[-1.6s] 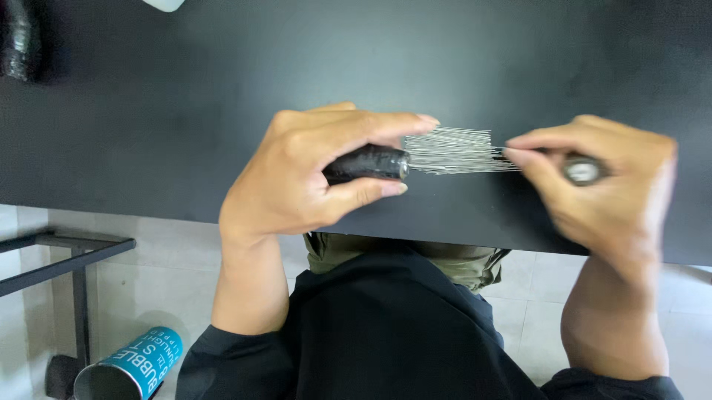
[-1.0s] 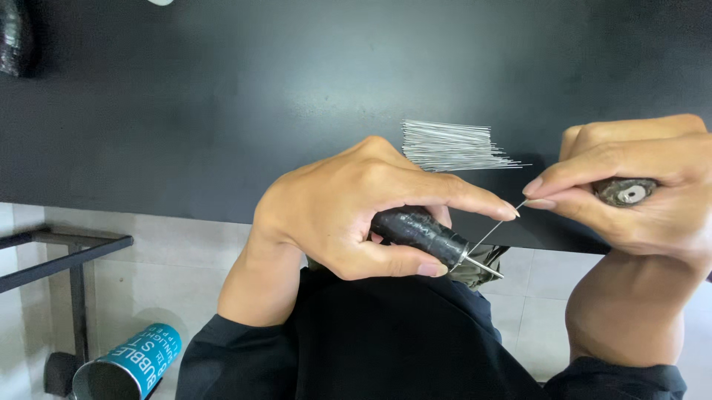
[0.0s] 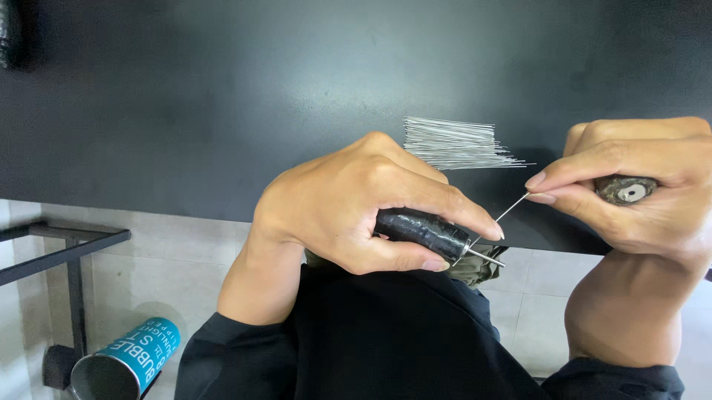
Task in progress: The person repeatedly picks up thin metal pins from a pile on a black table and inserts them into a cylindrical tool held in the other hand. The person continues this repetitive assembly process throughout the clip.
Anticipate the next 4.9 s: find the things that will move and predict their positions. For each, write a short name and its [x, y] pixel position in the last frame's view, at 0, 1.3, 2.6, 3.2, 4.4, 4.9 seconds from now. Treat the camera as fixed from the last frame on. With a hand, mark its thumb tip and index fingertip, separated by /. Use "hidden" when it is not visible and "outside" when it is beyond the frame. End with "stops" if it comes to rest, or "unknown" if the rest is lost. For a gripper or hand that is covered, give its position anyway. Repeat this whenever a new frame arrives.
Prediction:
black taped tool with metal shaft: [425, 231] [440, 201] [437, 186] [471, 204] [425, 196] [335, 130]
worn cylindrical winding tool with center hole: [625, 189] [522, 202] [522, 188] [521, 191] [596, 169] [592, 170]
thin metal pin: [491, 228] [478, 150] hidden hidden [461, 191] hidden
left hand: [452, 263]/[494, 231] [468, 222]/[485, 171] [458, 198]/[509, 168] [472, 224]/[519, 141] [450, 204]/[447, 186] [362, 143]/[365, 115]
right hand: [524, 188]/[531, 181] [509, 221]/[560, 195] [593, 138]/[509, 202] [565, 165]/[537, 215] [539, 140]/[562, 147] [538, 139]/[557, 147]

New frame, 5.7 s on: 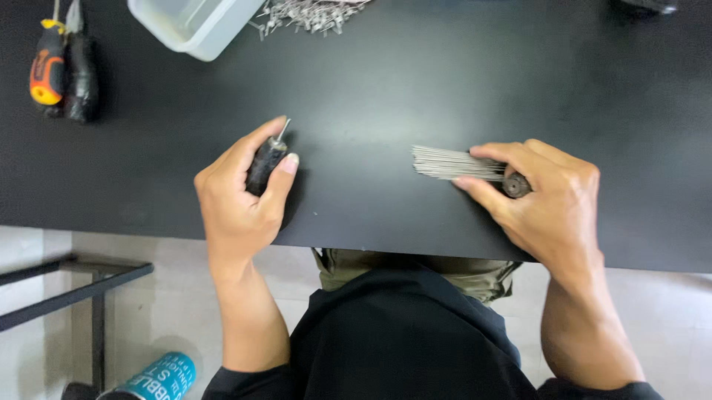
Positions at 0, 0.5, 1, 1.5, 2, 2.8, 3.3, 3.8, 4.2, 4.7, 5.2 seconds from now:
black taped tool with metal shaft: [265, 166] [441, 254] [457, 249] [456, 228] [354, 205] [356, 204] [372, 208] [424, 266] stops
worn cylindrical winding tool with center hole: [516, 184] [530, 238] [504, 223] [511, 221] [504, 179] [528, 212] [568, 200] [591, 224] [585, 219] stops
pile of thin metal pins: [457, 164] [456, 168] [451, 167] [454, 166] [449, 169] [452, 183] stops
thin metal pin: hidden hidden hidden hidden hidden hidden [465, 178] [483, 269] [482, 265] [478, 262] [477, 261]
left hand: [288, 157]/[282, 127] [469, 263]/[472, 243] [484, 259]/[493, 238] [486, 235]/[491, 217] [382, 204]/[381, 181] [383, 202]/[382, 181] [404, 216]/[408, 186] [446, 299]/[492, 250] [447, 299]/[485, 256] [446, 295]/[479, 261] [443, 292]/[478, 262]
right hand: [455, 174]/[474, 151] [509, 222]/[550, 144] [475, 212]/[515, 140] [469, 217]/[503, 135] [448, 193]/[465, 143] [468, 206]/[486, 176] [502, 177]/[505, 182] [508, 236]/[513, 226] stops

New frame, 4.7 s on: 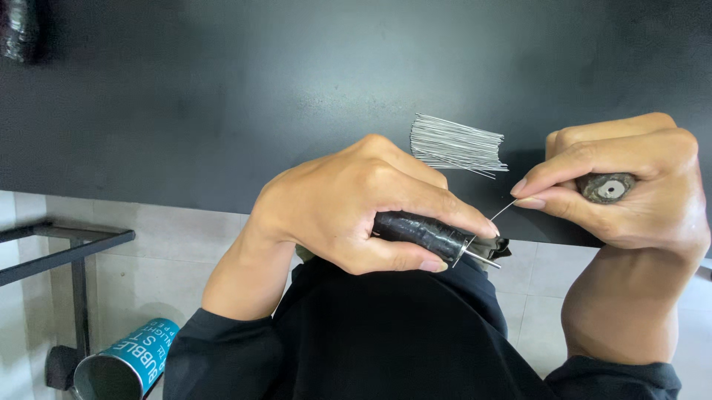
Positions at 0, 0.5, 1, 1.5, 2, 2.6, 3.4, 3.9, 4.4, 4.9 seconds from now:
black taped tool with metal shaft: [422, 234] [421, 234] [421, 235] [438, 208] [441, 206] [455, 207] [473, 211] [443, 189] [476, 205] [432, 195]
worn cylindrical winding tool with center hole: [606, 187] [606, 188] [594, 181] [540, 212] [519, 207] [538, 218] [529, 201] [527, 188] [527, 195] [574, 168]
thin metal pin: [484, 232] [483, 231] [487, 219] [496, 157] [476, 149] [507, 250] [485, 230] [478, 218] [472, 206] [466, 194]
left hand: [446, 267]/[488, 230] [443, 264]/[486, 231] [445, 261]/[486, 233] [471, 229]/[490, 181] [470, 224]/[482, 181] [480, 239]/[505, 193] [474, 224]/[503, 170] [424, 198]/[515, 160] [471, 218]/[515, 128] [457, 214]/[480, 157]
right hand: [515, 199]/[520, 192] [516, 201]/[521, 191] [508, 209]/[517, 174] [517, 242]/[571, 195] [504, 226]/[554, 204] [595, 188]/[518, 197] [511, 239]/[533, 183] [576, 148]/[551, 219] [558, 184]/[572, 223] [516, 145]/[536, 140]

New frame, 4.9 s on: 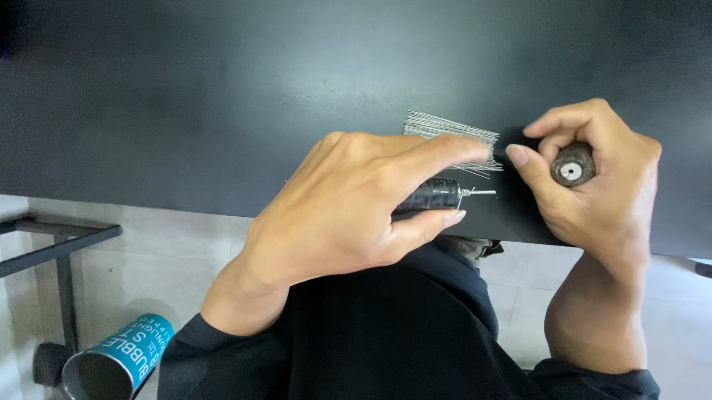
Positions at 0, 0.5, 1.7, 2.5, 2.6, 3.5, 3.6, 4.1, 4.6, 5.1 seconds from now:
black taped tool with metal shaft: [427, 196] [381, 159] [417, 234] [417, 235] [418, 236] [433, 197] [434, 196] [478, 216] [478, 210] [471, 205]
worn cylindrical winding tool with center hole: [573, 166] [560, 165] [622, 197] [613, 196] [608, 191] [520, 195] [519, 195] [532, 205] [531, 197] [519, 191]
thin metal pin: hidden hidden [484, 235] [482, 230] [485, 222] [480, 145] [477, 145] [494, 236] [488, 232] [482, 216]
left hand: [454, 216]/[478, 155] [407, 171]/[413, 144] [445, 267]/[505, 211] [442, 264]/[484, 235] [444, 262]/[481, 236] [467, 217]/[482, 165] [469, 216]/[481, 167] [474, 228]/[520, 159] [473, 225]/[502, 168] [460, 198]/[528, 143]
right hand: [514, 141]/[535, 136] [504, 140]/[512, 126] [523, 198]/[523, 189] [519, 189]/[519, 187] [516, 217]/[525, 175] [506, 212]/[537, 205] [506, 214]/[559, 190] [592, 180]/[532, 223] [536, 268]/[558, 162] [579, 149]/[548, 215]

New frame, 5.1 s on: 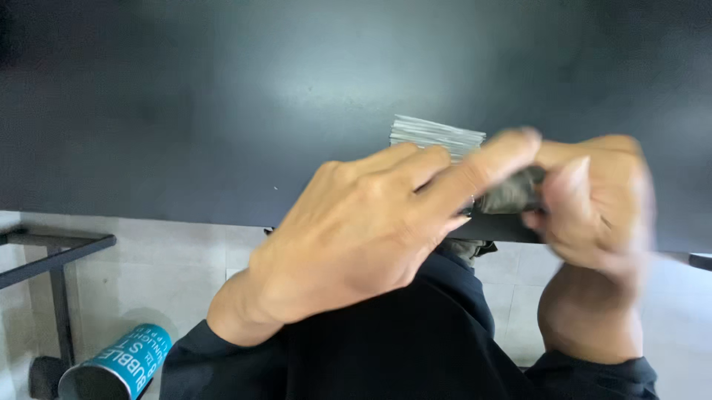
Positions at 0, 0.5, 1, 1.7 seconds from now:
black taped tool with metal shaft: [463, 206] [458, 202] [443, 205] [407, 184]
worn cylindrical winding tool with center hole: [511, 191] [510, 184] [523, 197] [552, 163]
thin metal pin: [474, 216] [468, 201] [471, 202] [447, 181]
left hand: [452, 199]/[517, 143] [445, 220]/[484, 163] [464, 247]/[483, 124] [429, 199]/[440, 166]
right hand: [567, 149]/[540, 213] [572, 163]/[491, 158] [509, 225]/[531, 163] [500, 138]/[508, 128]

